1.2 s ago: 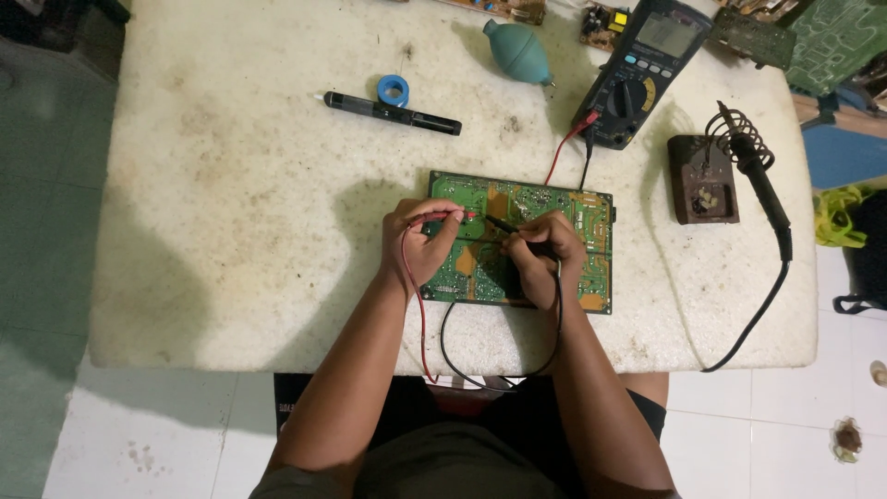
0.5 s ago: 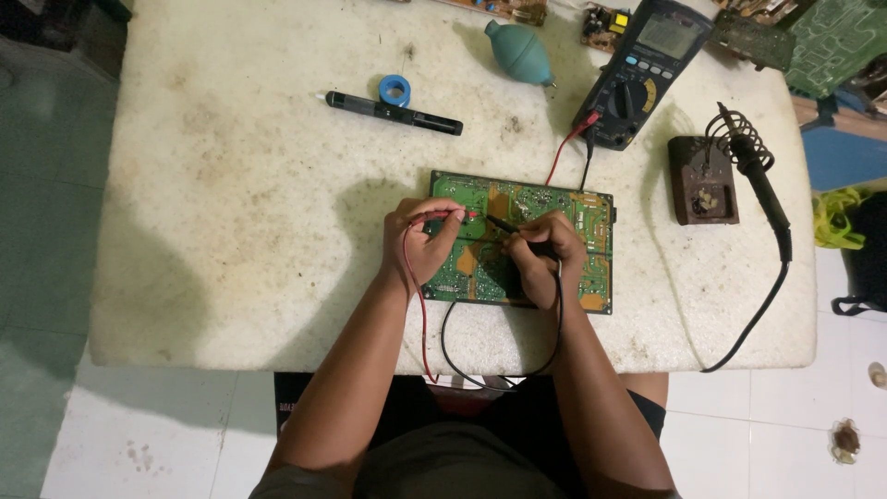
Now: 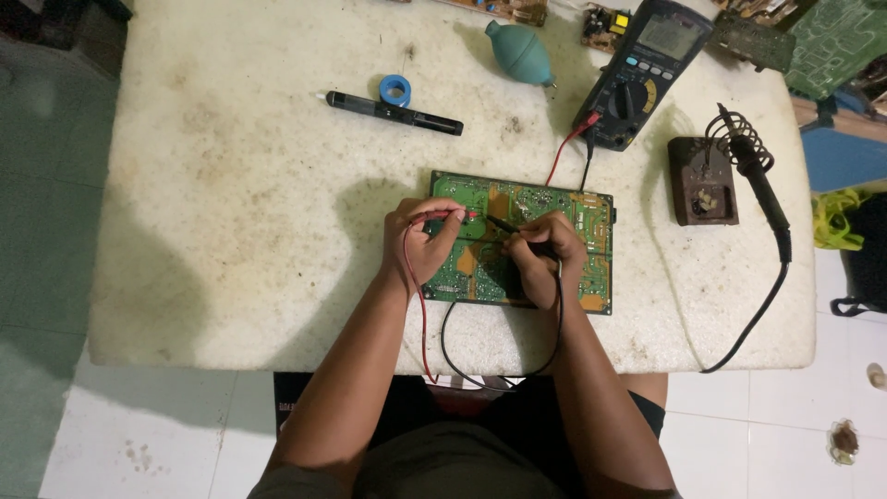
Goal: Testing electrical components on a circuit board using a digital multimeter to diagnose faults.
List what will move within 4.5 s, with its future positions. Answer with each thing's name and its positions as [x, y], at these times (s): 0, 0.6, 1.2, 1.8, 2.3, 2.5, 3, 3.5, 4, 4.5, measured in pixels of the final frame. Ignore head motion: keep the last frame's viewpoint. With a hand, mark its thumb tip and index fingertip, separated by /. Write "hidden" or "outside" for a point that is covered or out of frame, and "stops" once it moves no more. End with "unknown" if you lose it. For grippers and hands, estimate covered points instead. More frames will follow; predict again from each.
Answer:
red multimeter probe: [448, 215] [448, 215] [448, 211] [449, 211] [450, 210] [450, 210] [450, 212] [432, 198] [381, 186] [379, 189]
black multimeter probe: [518, 234] [521, 239] [521, 239] [521, 240] [522, 239] [522, 239] [522, 239] [558, 232] [674, 267] [644, 249]
left hand: [459, 213]/[462, 211] [461, 212]/[462, 211] [460, 210]/[460, 206] [464, 208]/[462, 205] [463, 209]/[463, 206] [463, 209]/[463, 208] [464, 208]/[463, 207] [442, 201]/[444, 197] [394, 196]/[395, 189] [395, 197]/[395, 194]
right hand: [520, 233]/[527, 243] [521, 239]/[530, 247] [521, 239]/[531, 249] [520, 239]/[529, 249] [520, 240]/[529, 248] [521, 239]/[530, 246] [520, 239]/[530, 247] [560, 235]/[575, 244] [675, 280]/[686, 284] [644, 253]/[649, 249]

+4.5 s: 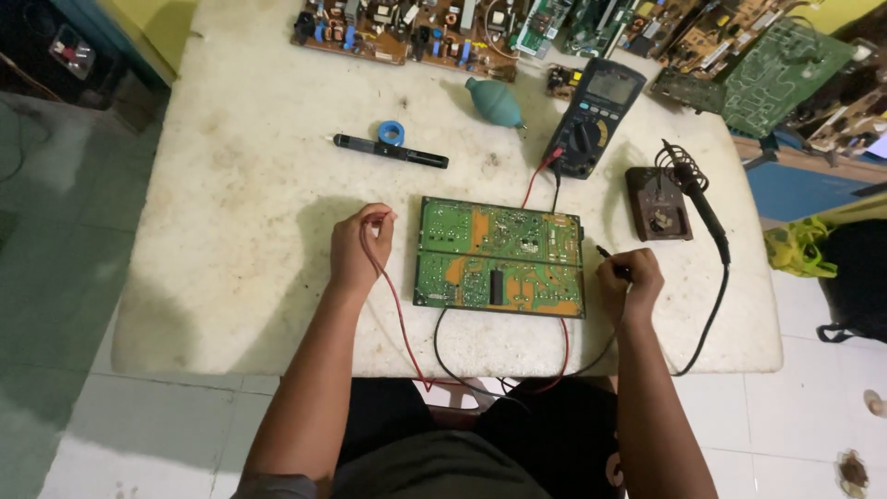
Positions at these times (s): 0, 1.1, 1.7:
left hand: [392, 217]/[392, 214] [283, 335]/[286, 323] [309, 398]/[303, 392]
right hand: [612, 264]/[616, 260] [592, 399]/[606, 375] [575, 380]/[575, 378]

